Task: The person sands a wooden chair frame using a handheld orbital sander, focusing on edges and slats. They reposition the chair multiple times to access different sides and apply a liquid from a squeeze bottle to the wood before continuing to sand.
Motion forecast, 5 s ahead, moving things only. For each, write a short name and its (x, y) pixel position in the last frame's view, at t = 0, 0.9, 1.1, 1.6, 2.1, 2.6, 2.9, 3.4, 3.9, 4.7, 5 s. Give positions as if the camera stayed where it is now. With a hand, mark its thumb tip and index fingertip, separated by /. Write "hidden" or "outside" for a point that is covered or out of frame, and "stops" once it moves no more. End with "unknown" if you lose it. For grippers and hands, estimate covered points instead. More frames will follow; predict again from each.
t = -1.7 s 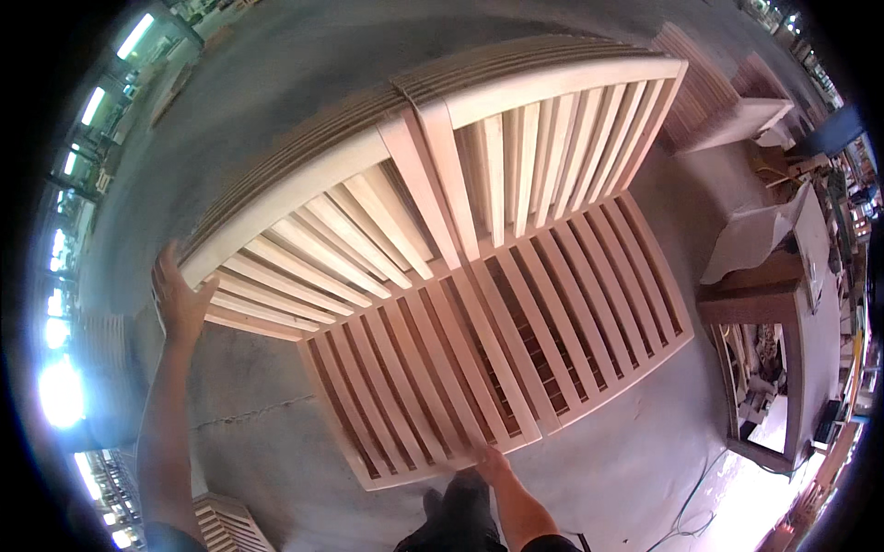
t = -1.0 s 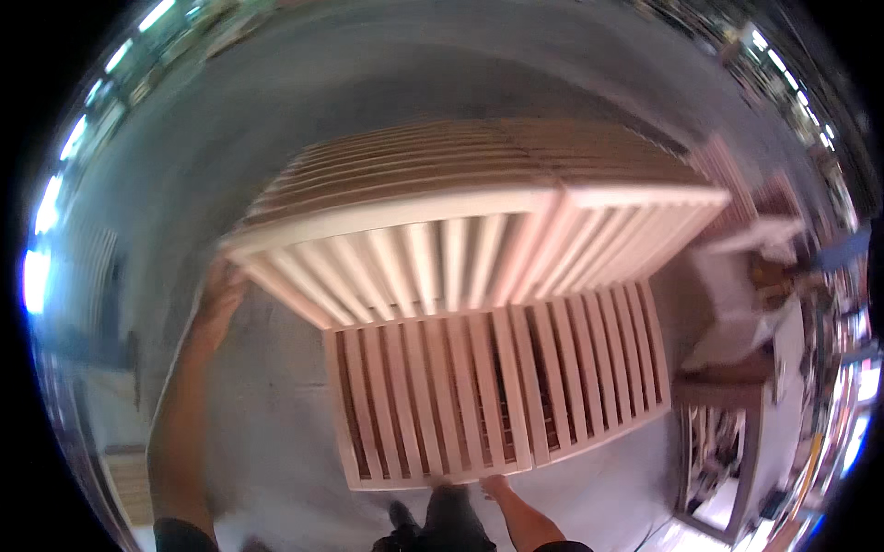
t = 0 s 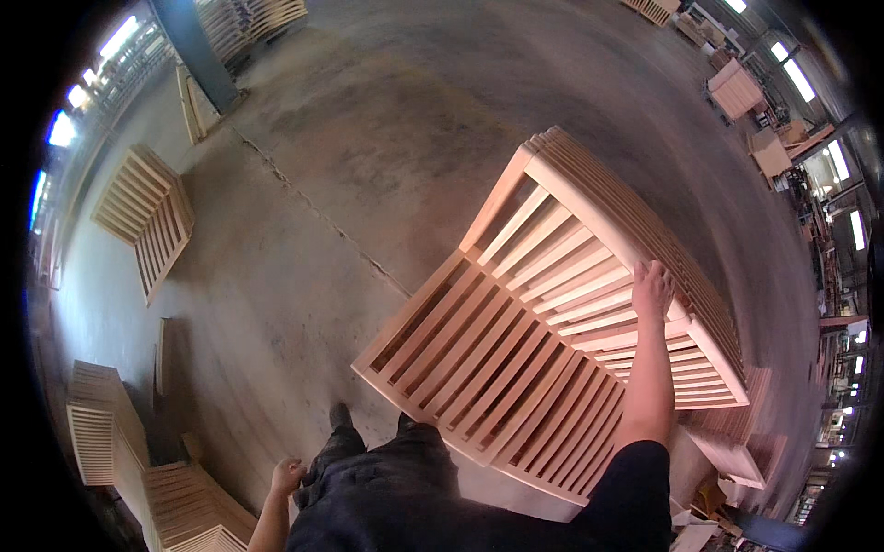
slatted wooden chair frame: (149, 221) (149, 221) (149, 221) (149, 221) (149, 221) (149, 221) (149, 221) (149, 220) (154, 228) (145, 230) (145, 243)
left hand: (304, 469)/(301, 465) (334, 487)/(334, 486) (323, 490)/(324, 488) (244, 407)/(250, 406) (203, 385)/(209, 390) (169, 306)/(173, 313) (128, 264)/(131, 267) (160, 236)/(165, 242) (161, 190)/(166, 190) (142, 167)/(138, 180) (133, 202)/(132, 202)
right hand: (638, 262)/(653, 262) (580, 307)/(599, 293) (485, 384)/(495, 375) (382, 356)/(391, 359) (260, 233)/(265, 232) (190, 194)/(199, 192) (180, 176)/(186, 176) (139, 158)/(140, 156) (138, 173)/(140, 176) (126, 186)/(131, 188) (113, 199)/(119, 203)

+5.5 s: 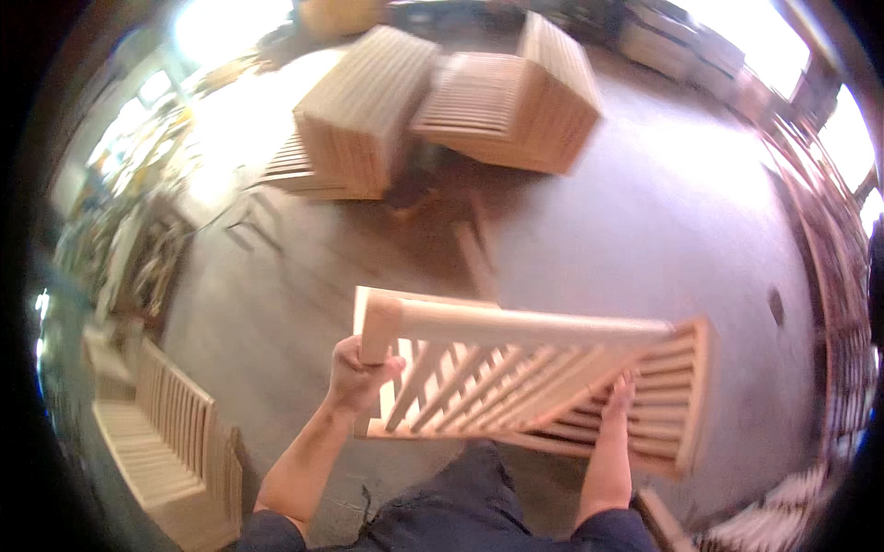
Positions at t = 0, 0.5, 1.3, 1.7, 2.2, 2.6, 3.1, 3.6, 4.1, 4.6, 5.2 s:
slatted wooden chair frame: (497, 366) (304, 327) (150, 305) (129, 286) (109, 262) (102, 241) (100, 242) (108, 243) (124, 243) (105, 212) (104, 188)
white squeeze bottle: hidden hidden hidden (107, 299) (107, 299) (107, 299) (107, 299) (107, 299) (118, 319) (77, 282) (103, 191)
left hand: (398, 360)/(381, 365) (171, 360)/(169, 366) (109, 350)/(107, 351) (100, 331)/(100, 336) (91, 302)/(96, 308) (86, 282)/(91, 287) (90, 265)/(93, 269) (103, 256)/(100, 260) (120, 316)/(120, 325) (78, 281)/(75, 284) (106, 194)/(105, 195)
right hand: (623, 375)/(623, 367) (464, 249)/(473, 237) (205, 192)/(224, 187) (172, 185)/(185, 177) (146, 190)/(150, 197) (138, 187)/(143, 189) (133, 184)/(138, 181) (136, 177)/(141, 177) (143, 186)/(145, 187) (134, 194)/(135, 199) (144, 192)/(145, 196)

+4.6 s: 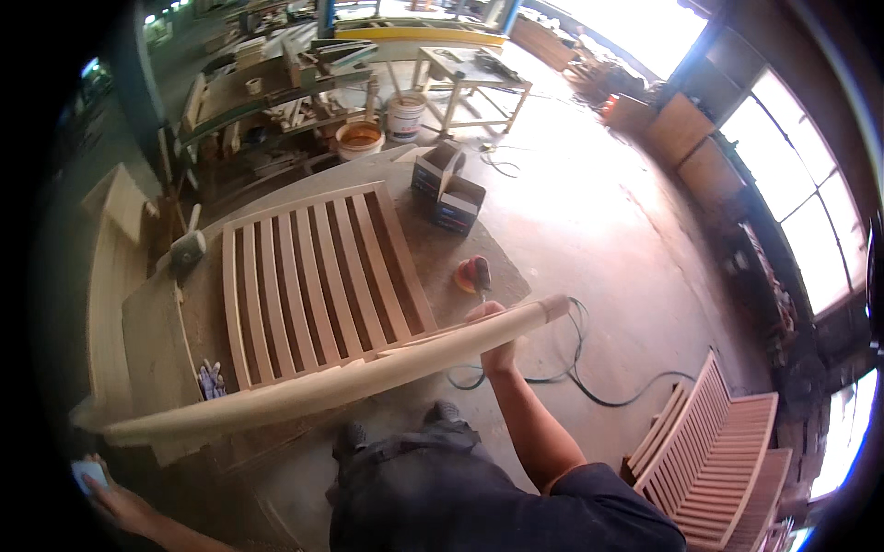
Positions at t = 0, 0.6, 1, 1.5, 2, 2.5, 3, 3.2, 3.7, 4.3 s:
slatted wooden chair frame: (329, 317) (521, 286) stops
white squeeze bottle: hidden (527, 364) (533, 335) (533, 327) (545, 323) (560, 316) (567, 317) (564, 317) (570, 314) (576, 312)
right hand: (494, 310)/(476, 321) (503, 310)/(494, 317) (505, 368)/(499, 374) (507, 375)/(502, 381) stops

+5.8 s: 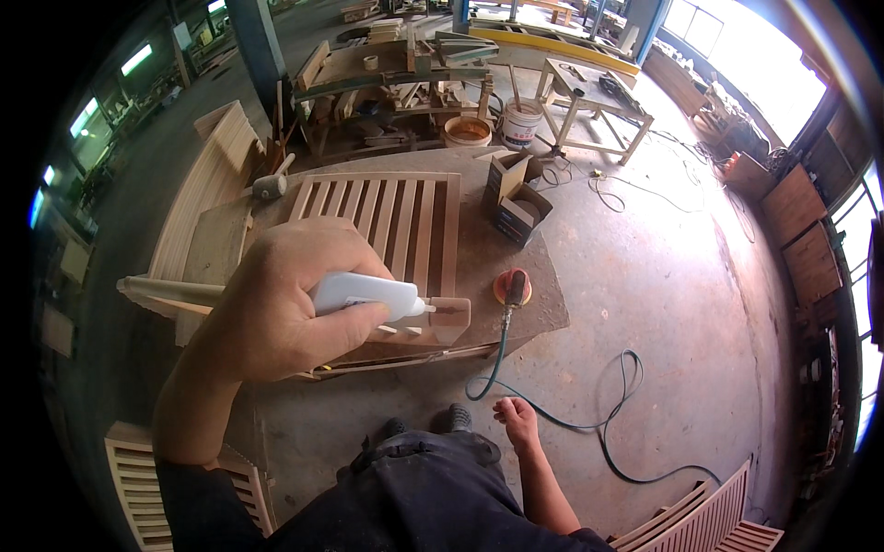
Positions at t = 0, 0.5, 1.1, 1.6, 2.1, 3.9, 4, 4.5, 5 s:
white squeeze bottle: (370, 297) (374, 298) (365, 302) (367, 320) (354, 291) (323, 215) (330, 215) (307, 221) (311, 219)
red and yellow orbital sander: (512, 287) (512, 287) (512, 287) (508, 271) (527, 356) (430, 320) (424, 345) (422, 263) (439, 278)
left hand: (375, 316)/(379, 294) (376, 317)/(380, 296) (372, 317)/(377, 301) (369, 338)/(380, 309) (359, 308)/(353, 278) (325, 238)/(305, 221) (334, 235)/(314, 221) (316, 238)/(294, 220) (317, 239)/(295, 220)
right hand: (504, 399)/(496, 405) (502, 400)/(496, 406) (517, 305)/(543, 289) (507, 297)/(525, 275) (581, 322)/(602, 310) (445, 371)/(419, 342) (468, 378)/(438, 371) (449, 281)/(441, 236) (432, 295)/(415, 237)

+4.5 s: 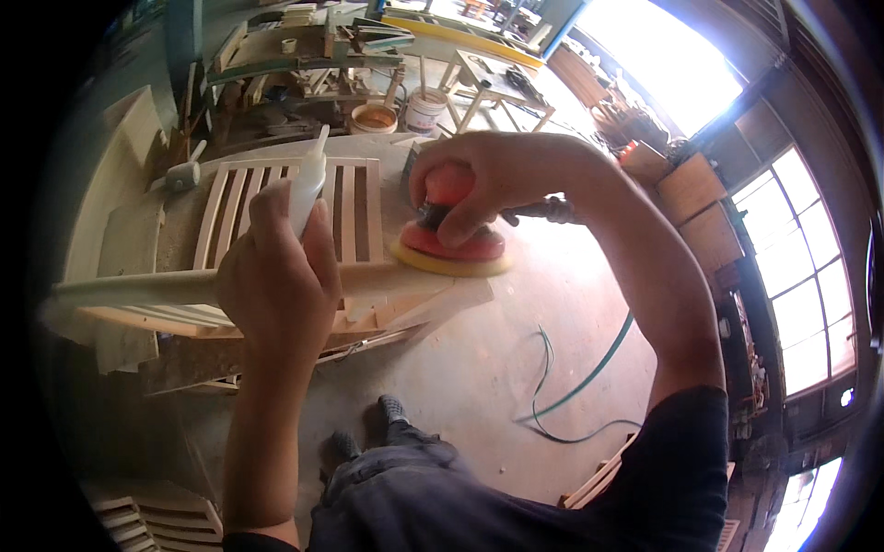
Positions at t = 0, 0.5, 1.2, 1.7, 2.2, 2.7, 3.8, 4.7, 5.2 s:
white squeeze bottle: (307, 186) (308, 185) (294, 175) (369, 275) (393, 270) (392, 264) (416, 257) (403, 259) (393, 259)
red and yellow orbital sander: (452, 228) (460, 242) (393, 384) (460, 406) (452, 409) (453, 411) (458, 410) stops
left hand: (316, 206)/(291, 184) (314, 208)/(290, 185) (308, 193)/(285, 166) (392, 291)/(374, 265) (410, 288)/(396, 270) (405, 282)/(391, 264) (420, 279)/(407, 254) (410, 280)/(397, 259) (403, 283)/(388, 258)
right hand: (453, 248)/(430, 209) (447, 261)/(420, 208) (394, 395)/(390, 368) (454, 416)/(466, 390) (448, 421)/(459, 395) (449, 421)/(460, 397) (453, 420)/(465, 396) stops

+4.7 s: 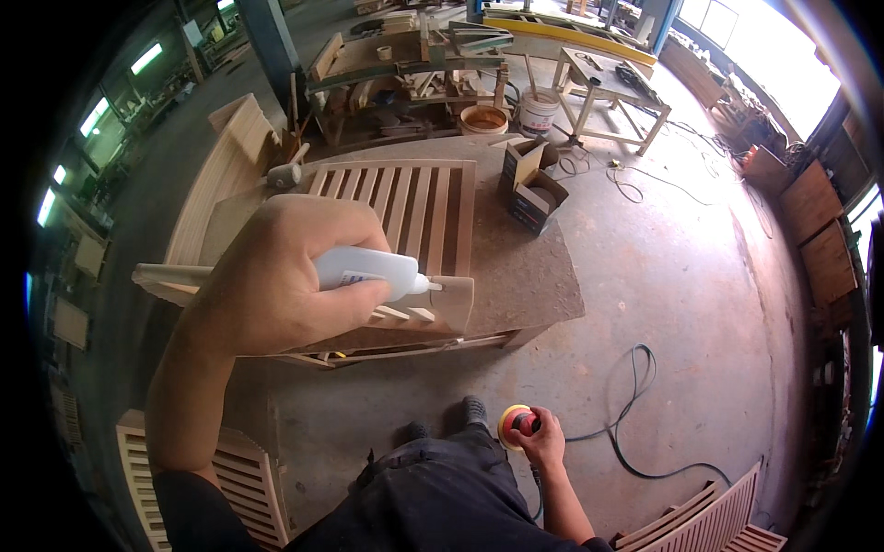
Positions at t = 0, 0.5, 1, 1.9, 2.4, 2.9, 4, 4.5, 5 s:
white squeeze bottle: (372, 273) (363, 272) (362, 274) (372, 273) (370, 274) (334, 238) (305, 211) (318, 200) (334, 199)
red and yellow orbital sander: (519, 425) (520, 428) (518, 428) (521, 430) (521, 426) (548, 380) (490, 222) (505, 276) (489, 302)
left hand: (372, 295)/(369, 273) (367, 297)/(362, 271) (367, 296)/(363, 269) (381, 294)/(375, 268) (375, 296)/(370, 271) (337, 253)/(328, 223) (314, 221)/(291, 205) (327, 220)/(301, 201) (340, 225)/(313, 208)
right hand: (513, 434)/(534, 412) (515, 436)/(534, 414) (513, 436)/(533, 415) (515, 438)/(537, 415) (516, 434)/(539, 413) (533, 394)/(569, 373) (470, 240)/(467, 222) (459, 305)/(456, 252) (493, 349)/(483, 320)

